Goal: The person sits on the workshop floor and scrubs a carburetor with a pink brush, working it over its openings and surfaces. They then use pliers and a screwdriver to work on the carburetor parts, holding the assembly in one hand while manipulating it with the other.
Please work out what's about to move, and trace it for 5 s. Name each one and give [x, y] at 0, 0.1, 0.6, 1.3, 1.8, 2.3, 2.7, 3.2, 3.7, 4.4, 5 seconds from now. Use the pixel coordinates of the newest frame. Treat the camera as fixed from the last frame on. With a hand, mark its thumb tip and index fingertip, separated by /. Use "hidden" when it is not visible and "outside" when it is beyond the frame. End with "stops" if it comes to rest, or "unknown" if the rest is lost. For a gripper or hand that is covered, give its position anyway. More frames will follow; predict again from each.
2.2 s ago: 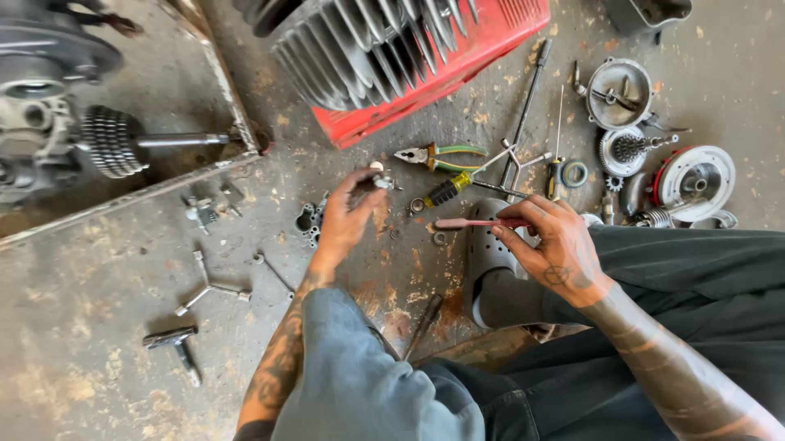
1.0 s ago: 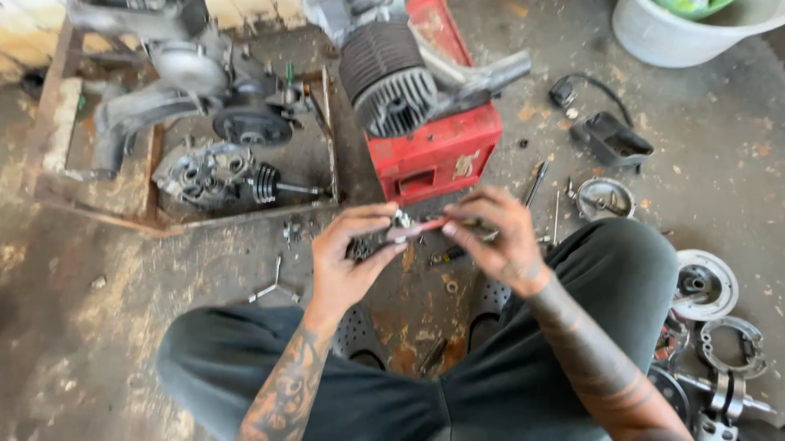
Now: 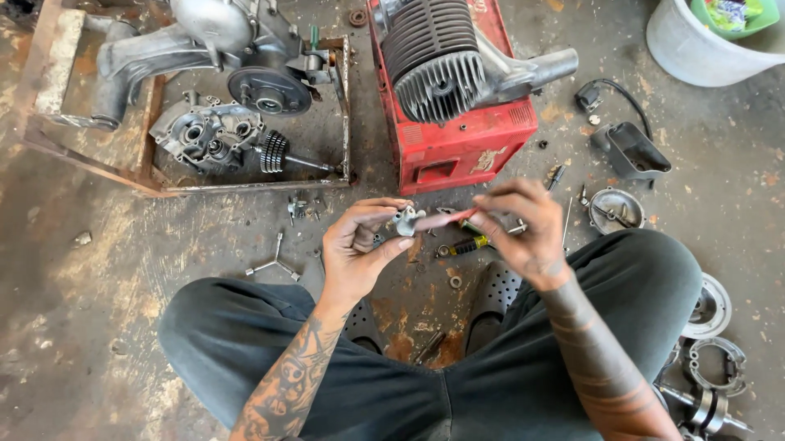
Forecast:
pink toothbrush: [466, 214] [468, 211] [465, 217] [472, 210] [474, 209] [475, 211] [469, 217] [477, 213] [485, 209] [500, 198] [487, 210]
small silver carburetor cover with rod: [406, 220] [407, 223] [406, 216] [409, 216] [407, 216] [409, 217] [411, 214] [412, 219] [413, 220] [413, 221] [410, 241]
left hand: [414, 239]/[396, 212] [413, 240]/[400, 210] [401, 233]/[396, 204] [398, 224]/[403, 198] [391, 220]/[400, 199] [393, 221]/[403, 197] [405, 230]/[407, 197] [400, 229]/[409, 196] [398, 231]/[409, 198] [401, 233]/[410, 199] [406, 240]/[417, 214]
right hand: [470, 215]/[475, 202] [473, 211]/[477, 199] [467, 217]/[471, 206] [474, 210]/[479, 198] [477, 210]/[483, 198] [481, 212]/[487, 200] [473, 216]/[479, 206] [482, 212]/[485, 200] [490, 209]/[494, 196] [501, 200]/[508, 191] [491, 210]/[499, 199]

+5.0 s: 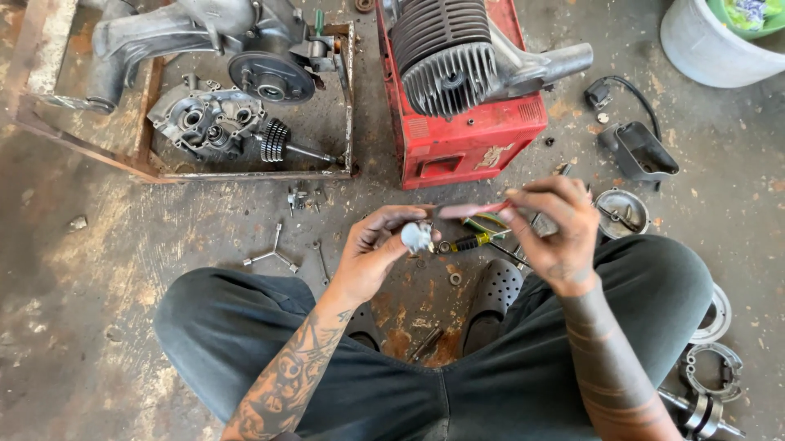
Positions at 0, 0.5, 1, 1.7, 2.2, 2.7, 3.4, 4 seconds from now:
pink toothbrush: [497, 207] [507, 178] [580, 191] [496, 165] [483, 165] [503, 188] [468, 200] [480, 181]
small silver carburetor cover with rod: [417, 238] [405, 333] hidden hidden [410, 262] [432, 200] [411, 200] [419, 194]
left hand: [413, 236]/[425, 210] [406, 237]/[410, 233] [402, 325]/[396, 328] [404, 343]/[404, 344] [404, 256]/[403, 255] [411, 209]/[420, 186] [413, 219]/[420, 188] [419, 212]/[421, 185]
right hand: [501, 208]/[510, 197] [515, 188]/[520, 178] [534, 176]/[554, 180] [492, 166]/[498, 158] [482, 184]/[485, 173] [503, 196]/[507, 183] [471, 203]/[472, 185] [480, 185]/[483, 171]

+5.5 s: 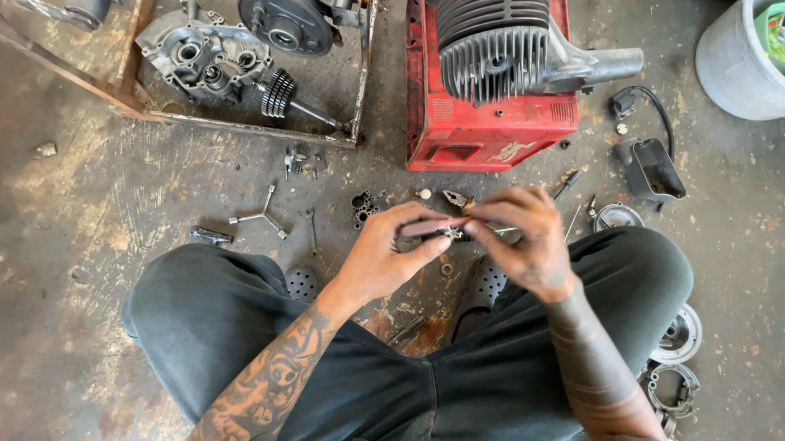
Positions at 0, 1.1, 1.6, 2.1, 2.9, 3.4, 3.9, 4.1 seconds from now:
pink toothbrush: [459, 222] [499, 205] [492, 204] [500, 203] [508, 198] [504, 198] [493, 191] [495, 190]
small silver carburetor cover with rod: [450, 233] [441, 227] [440, 223] [437, 217] [438, 215] [435, 212] [431, 205] [431, 203]
left hand: [448, 241]/[451, 225] [437, 242]/[439, 223] [439, 232]/[442, 213] [439, 230]/[441, 210] [426, 218]/[427, 207] [424, 217]/[427, 204] [435, 223]/[421, 190] [438, 221]/[422, 183]
right hand: [468, 219]/[466, 210] [500, 209]/[505, 194] [493, 210]/[499, 195] [496, 207]/[503, 191] [505, 201]/[513, 187] [503, 200]/[508, 186] [488, 194]/[495, 181] [491, 193]/[498, 180]

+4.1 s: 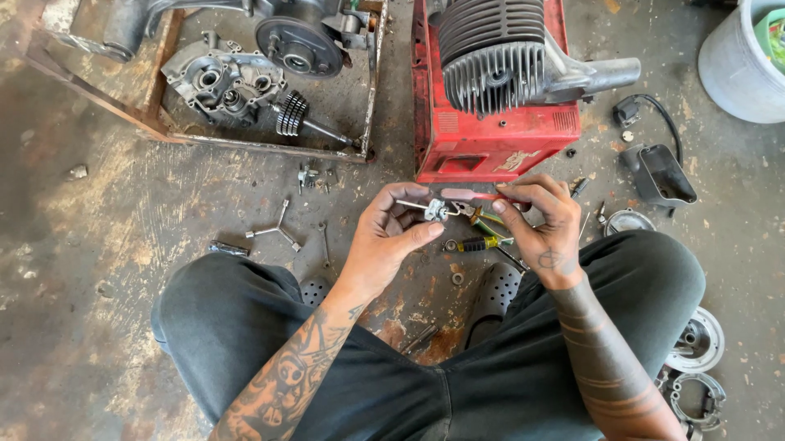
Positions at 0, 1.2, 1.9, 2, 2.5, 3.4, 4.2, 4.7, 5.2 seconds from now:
pink toothbrush: [495, 197] [488, 202] [493, 204] [493, 205] [503, 193] [489, 209] [488, 213] [487, 222] [484, 220]
small silver carburetor cover with rod: [435, 211] [437, 213] [424, 201] [423, 200] [426, 198] [427, 201] [437, 201] stops
left hand: [443, 228]/[426, 192] [438, 227]/[420, 177] [420, 214]/[413, 184] [420, 211]/[412, 183] [422, 213]/[411, 186] [424, 215]/[412, 193] [422, 214]/[422, 202] [424, 219]/[426, 205] [418, 215]/[422, 202]
right hand: [492, 200]/[498, 188] [488, 205]/[493, 194] [490, 208]/[497, 194] [493, 207]/[500, 196] [502, 196]/[512, 184] [489, 211]/[498, 198] [491, 213]/[499, 199] [488, 222]/[497, 207] [487, 219]/[494, 205]

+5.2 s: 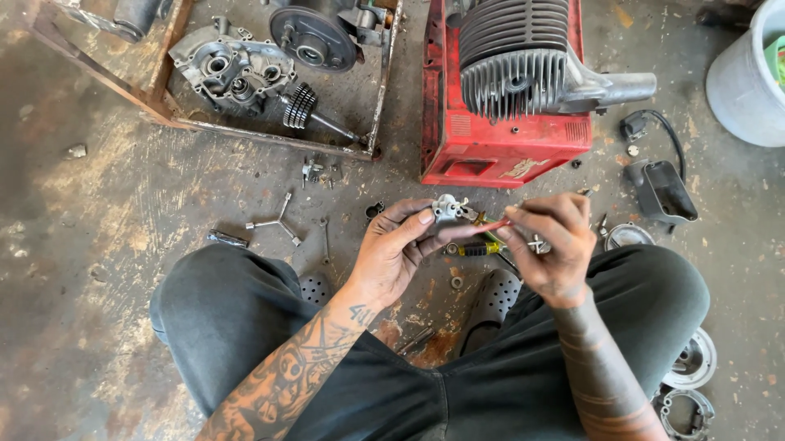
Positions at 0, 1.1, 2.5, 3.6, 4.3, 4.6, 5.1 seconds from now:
pink toothbrush: [494, 225] [517, 207] [520, 201] [467, 230] [509, 267] [512, 269] [519, 261]
small silver carburetor cover with rod: [448, 207] [441, 212] [447, 214] [260, 182] [282, 185] [282, 185] [285, 164]
left hand: [429, 217]/[433, 204] [438, 229]/[427, 188] [440, 226]/[438, 204] [251, 174]/[256, 170] [277, 173]/[278, 171] [274, 177]/[274, 179] [297, 180]/[291, 162]
right hand: [497, 224]/[505, 211] [516, 210]/[524, 197] [514, 206]/[522, 193] [471, 238]/[472, 222] [515, 275]/[518, 264] [518, 276]/[522, 264] [520, 265]/[527, 256]

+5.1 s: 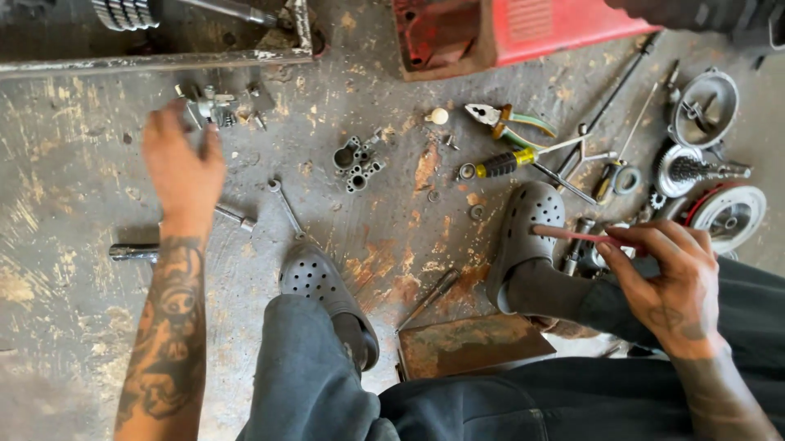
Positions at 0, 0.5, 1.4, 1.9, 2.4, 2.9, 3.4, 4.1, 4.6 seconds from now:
pink toothbrush: [601, 240] [605, 243] [604, 255] [614, 260] [491, 392] [484, 409] [488, 338] [494, 347] [505, 345]
thin coil spring: [381, 135] [381, 135] [411, 117] [295, 105] outside outside [329, 435] outside outside
left hand: [211, 130]/[186, 102] [372, 176]/[357, 126] [407, 140]/[417, 127] [265, 133]/[263, 81] outside outside outside/[351, 436] outside outside
right hand: [603, 247]/[615, 235] [605, 253]/[617, 242] [605, 269]/[615, 249] [613, 271]/[632, 253] [504, 402]/[512, 386] [492, 415]/[524, 389] [502, 349]/[529, 342] [507, 365]/[525, 347] [531, 359]/[514, 338]

